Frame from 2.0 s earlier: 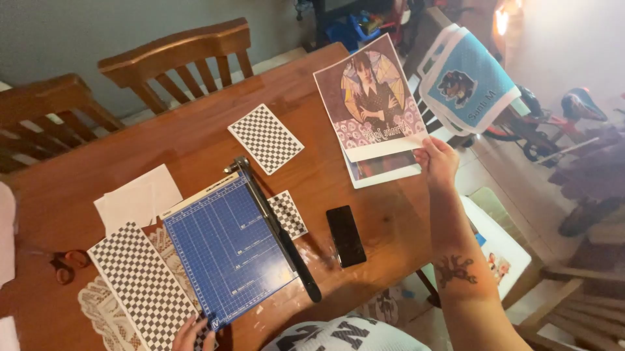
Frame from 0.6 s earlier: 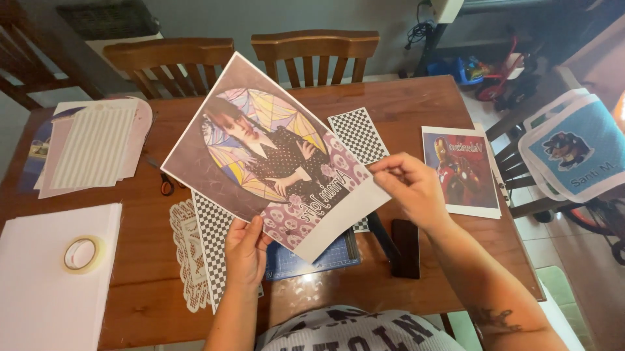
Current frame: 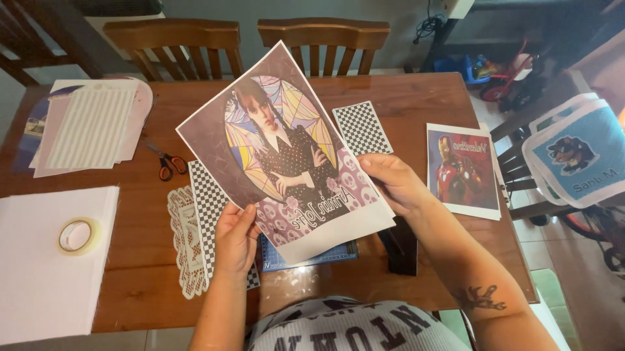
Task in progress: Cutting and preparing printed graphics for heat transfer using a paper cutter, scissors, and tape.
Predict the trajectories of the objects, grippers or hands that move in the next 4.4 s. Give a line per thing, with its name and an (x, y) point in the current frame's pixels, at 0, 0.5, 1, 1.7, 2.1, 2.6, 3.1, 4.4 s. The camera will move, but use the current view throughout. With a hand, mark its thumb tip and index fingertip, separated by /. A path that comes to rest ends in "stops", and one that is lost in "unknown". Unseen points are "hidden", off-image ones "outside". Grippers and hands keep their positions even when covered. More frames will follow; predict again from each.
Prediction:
Wednesday Addams print: (285, 154) (313, 197) (262, 220) (272, 227) (271, 227) (217, 246) (37, 308) (263, 202)
racing cars print: (389, 222) (277, 115) (432, 148) (445, 182) stops
left hand: (251, 207)/(250, 194) (277, 209)/(277, 197) (248, 241)/(245, 241) (251, 244)/(249, 246) (252, 251)/(251, 253) (204, 289)/(219, 274) (85, 330)/(108, 350) (264, 246)/(273, 256)
right hand: (362, 164)/(348, 164) (356, 167)/(351, 151) (459, 164)/(460, 158) (449, 198)/(451, 194) (356, 256)/(357, 242) (269, 247)/(262, 235) (107, 262)/(104, 254) (323, 232)/(323, 229)

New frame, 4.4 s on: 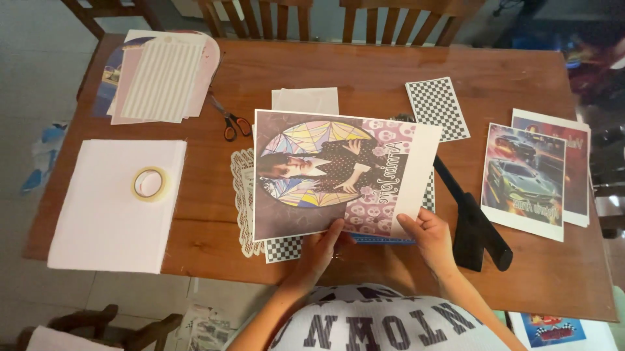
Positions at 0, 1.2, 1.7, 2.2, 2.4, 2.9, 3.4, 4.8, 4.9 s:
Wednesday Addams print: (344, 177) (333, 162) (327, 176) (347, 208) (355, 210) (343, 224) (359, 216) (367, 183) (368, 182)
left hand: (343, 223)/(350, 235) (330, 209)/(338, 219) (287, 214)/(280, 208) (311, 233)/(298, 257) (314, 233)/(289, 233) (294, 262)/(288, 273) (322, 249)/(313, 259) (316, 212)/(311, 207) (318, 213)/(309, 204)
right hand: (403, 217)/(403, 214) (387, 203)/(387, 199) (379, 207)/(383, 207) (398, 239)/(403, 251) (410, 238)/(415, 255) (409, 239)/(413, 253) (447, 242)/(454, 235) (430, 208)/(434, 204) (433, 207)/(437, 204)

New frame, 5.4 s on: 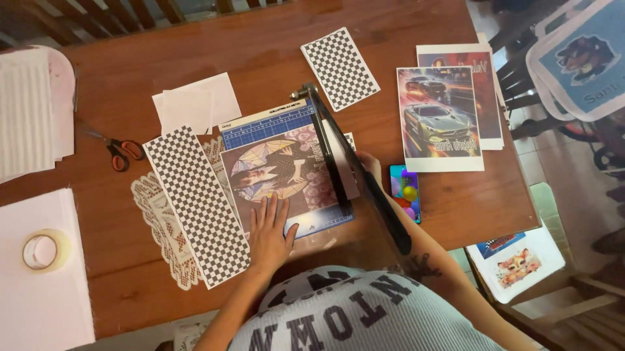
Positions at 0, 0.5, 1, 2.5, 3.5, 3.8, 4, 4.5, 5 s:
Wednesday Addams print: (286, 174) (284, 164) stops
left hand: (297, 224)/(287, 199) (295, 213)/(286, 188) (296, 207)/(287, 182) stops
right hand: (351, 157)/(349, 159) (348, 149)/(346, 153) (348, 146)/(346, 147) stops

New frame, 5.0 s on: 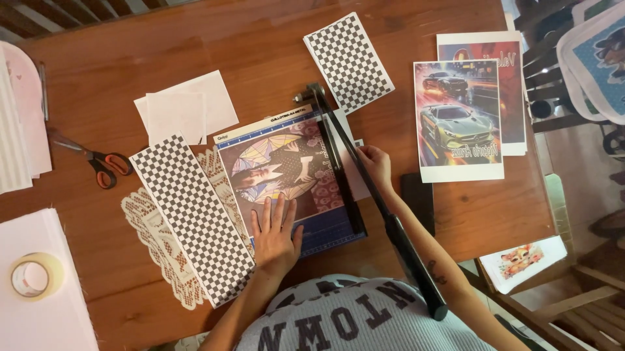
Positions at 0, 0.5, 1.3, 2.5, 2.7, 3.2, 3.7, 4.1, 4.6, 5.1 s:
paper cutter's black blade arm: (382, 205) (382, 205) (382, 205) (355, 197) (355, 196) (359, 198) (359, 198) (359, 198) (365, 203) (385, 183)
white paper strip: hidden hidden hidden (351, 156) (351, 156) (353, 160) (380, 170) hidden hidden hidden
right hand: (356, 149)/(354, 152) (354, 148)/(354, 151) (365, 155)/(370, 152) (381, 276)/(383, 241) (378, 279)/(382, 241) (353, 186)/(365, 178) (375, 199)/(380, 194) (448, 340)/(447, 338) (388, 296)/(424, 265) (413, 278)/(446, 232)

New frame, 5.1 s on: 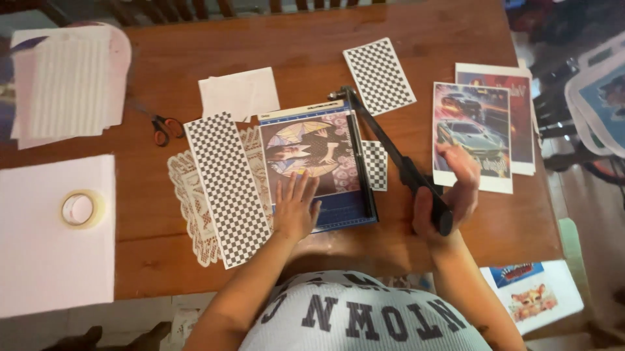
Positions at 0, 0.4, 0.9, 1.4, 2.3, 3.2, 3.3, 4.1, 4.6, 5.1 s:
Wednesday Addams print: (311, 157) (318, 157) (328, 149) stops
paper cutter's black blade arm: (400, 164) (371, 98) (371, 98) (371, 98) hidden hidden hidden hidden hidden hidden
roll of masking tape: (82, 209) (82, 209) (82, 209) (73, 215) (158, 148) stops
left hand: (321, 202)/(319, 177) (315, 212)/(308, 186) (98, 250)/(73, 241) (62, 265)/(54, 248) (73, 336)/(50, 337) outside outside outside outside outside
right hand: (421, 191)/(449, 154) (392, 216)/(413, 199) (238, 253)/(239, 251) (74, 233)/(69, 227) (21, 295)/outside outside/(66, 347) outside outside outside outside

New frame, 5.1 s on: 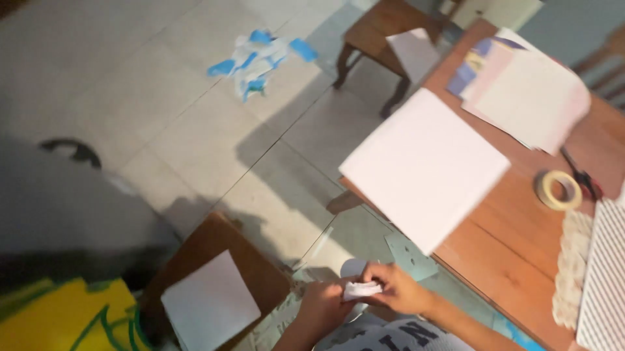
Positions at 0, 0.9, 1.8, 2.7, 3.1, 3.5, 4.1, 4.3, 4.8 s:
bundle of white fabric sheets: (359, 289) (422, 211) (410, 172) (439, 156) (439, 156) (439, 156) (439, 156) (439, 156) hidden
single white fabric sheet: hidden hidden hidden (417, 166) (433, 163) (437, 167) outside outside outside
left hand: (363, 299)/(343, 300) (373, 160)/(359, 156) (390, 156)/(384, 136) (423, 167)/(426, 149) (450, 149)/(463, 132) (463, 144)/(472, 140) outside outside outside
right hand: (359, 300)/(366, 290) (608, 254)/(597, 248) (461, 180)/(471, 169) (485, 162)/(495, 155) (483, 162)/(488, 160) (495, 168)/(503, 162) outside outside outside

